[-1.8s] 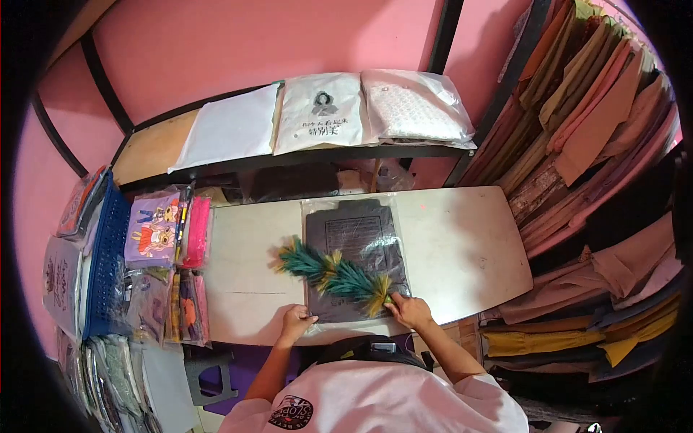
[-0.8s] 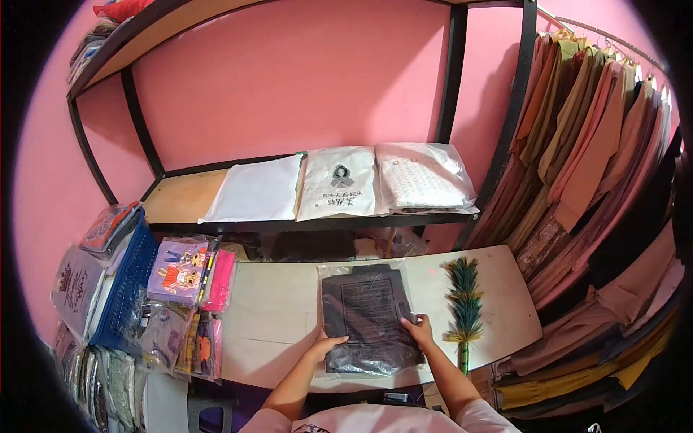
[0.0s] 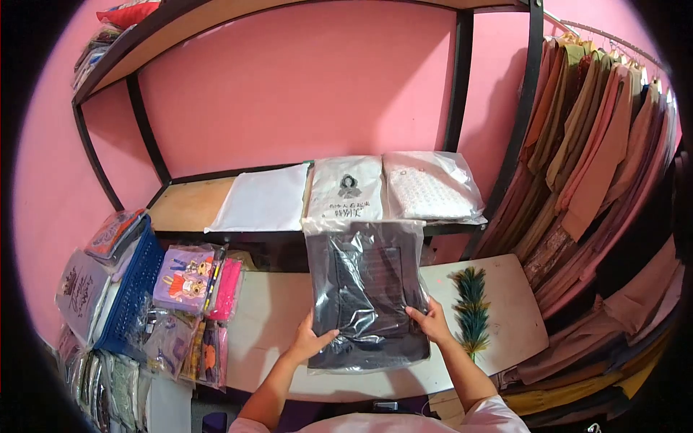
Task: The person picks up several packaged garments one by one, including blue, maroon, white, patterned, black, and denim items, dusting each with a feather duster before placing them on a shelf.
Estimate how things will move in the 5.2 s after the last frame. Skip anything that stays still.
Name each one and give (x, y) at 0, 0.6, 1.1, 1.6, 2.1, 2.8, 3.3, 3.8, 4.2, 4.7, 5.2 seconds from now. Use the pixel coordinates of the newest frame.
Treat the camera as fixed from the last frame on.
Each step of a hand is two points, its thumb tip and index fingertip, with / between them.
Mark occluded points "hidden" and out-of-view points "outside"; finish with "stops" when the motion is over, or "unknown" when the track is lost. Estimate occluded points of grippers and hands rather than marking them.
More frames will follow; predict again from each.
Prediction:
black garment in clear plastic bag: (366, 294) (344, 204) (351, 189) stops
blue garment in crown-printed plastic bag: (82, 292) (82, 292) (82, 292) (82, 292) (82, 292) (82, 292) (82, 292) (82, 292) (82, 292) (83, 289) (106, 320)
left hand: (337, 331)/(324, 304) (315, 219)/(307, 196) (322, 189)/(311, 186) (321, 192)/(305, 180) (337, 193)/(324, 181) (275, 362)/(273, 358) (283, 399)/(277, 389) (188, 370)/(185, 360) (85, 335)/(77, 328) (67, 322)/(63, 319) (81, 351)/(84, 345)
right hand: (407, 309)/(408, 294) (377, 199)/(378, 187) (381, 182)/(397, 169) (374, 183)/(384, 165) (361, 186)/(377, 175) (410, 364)/(414, 348) (410, 366)/(409, 358) (292, 320)/(290, 317) (121, 298)/(118, 292) (87, 292)/(79, 286) (108, 322)/(97, 315)

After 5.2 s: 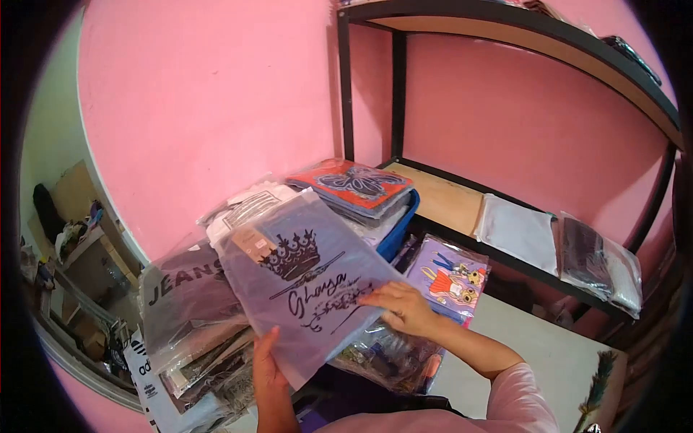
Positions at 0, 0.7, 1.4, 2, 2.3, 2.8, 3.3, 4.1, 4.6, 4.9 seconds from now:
green and yellow feather duster: (598, 390) (598, 390) (598, 390) (598, 390) (598, 390) (598, 390) (592, 388) (592, 361) (574, 349) (595, 372)
blue garment in crown-printed plastic bag: (309, 284) (348, 316) (540, 365) (554, 369) (551, 371) (559, 366) (562, 367) (562, 367) (562, 367) (557, 369)
left hand: (268, 329)/(268, 315) (336, 369)/(315, 335) (521, 378)/(520, 342) (527, 387)/(533, 360) (506, 400)/(507, 387) (509, 403)/(503, 397) (505, 403)/(499, 406) (504, 405)/(499, 408) (506, 412)/(499, 409) (531, 372)/(524, 360)
right hand: (381, 311)/(364, 297) (410, 308)/(400, 286) (567, 373)/(568, 358) (562, 388)/(566, 380) (548, 416)/(553, 408) (558, 411)/(557, 415) (580, 417)/(585, 416) (583, 390)/(581, 394) (575, 384)/(575, 388) (586, 400)/(578, 407)

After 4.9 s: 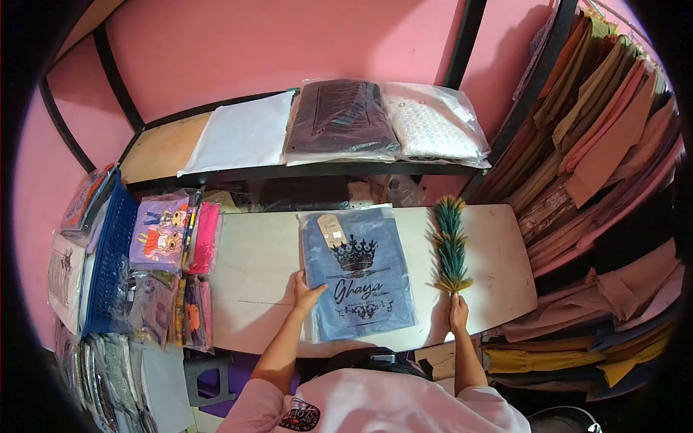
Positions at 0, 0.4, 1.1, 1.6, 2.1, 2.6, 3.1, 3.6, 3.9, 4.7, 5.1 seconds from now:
green and yellow feather duster: (450, 251) (452, 252) (437, 251) (392, 255) (356, 313) (473, 272) (452, 257) stops
blue garment in crown-printed plastic bag: (357, 274) (334, 259) (376, 273) (375, 275) (375, 275) (377, 276) (373, 281) (359, 289) (380, 273) (445, 107) (431, 120)
left hand: (323, 286)/(307, 273) (346, 260)/(341, 229) (335, 323)/(319, 311) (337, 328)/(331, 329) (329, 331)/(325, 328) (336, 312)/(326, 302) (350, 290)/(343, 272) (335, 288)/(333, 272) (342, 281)/(333, 245) (417, 100)/(410, 80) (406, 109)/(397, 101)
right hand: (456, 291)/(451, 301) (458, 293)/(453, 303) (452, 304)/(451, 311) (416, 300)/(423, 301) (406, 350)/(408, 345) (469, 319)/(470, 323) (450, 299)/(462, 294) (393, 300)/(392, 289) (430, 285)/(434, 262) (490, 108)/(492, 94) (474, 116)/(480, 110)

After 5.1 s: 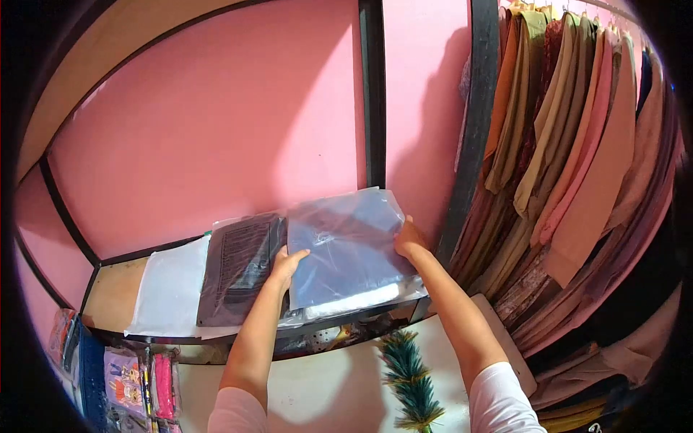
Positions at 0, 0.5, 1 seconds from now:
left hand: (308, 251)/(301, 239) (303, 260)/(278, 251) (346, 251)/(329, 233)
right hand: (399, 230)/(407, 215) (400, 242)/(404, 226) (349, 251)/(361, 230)

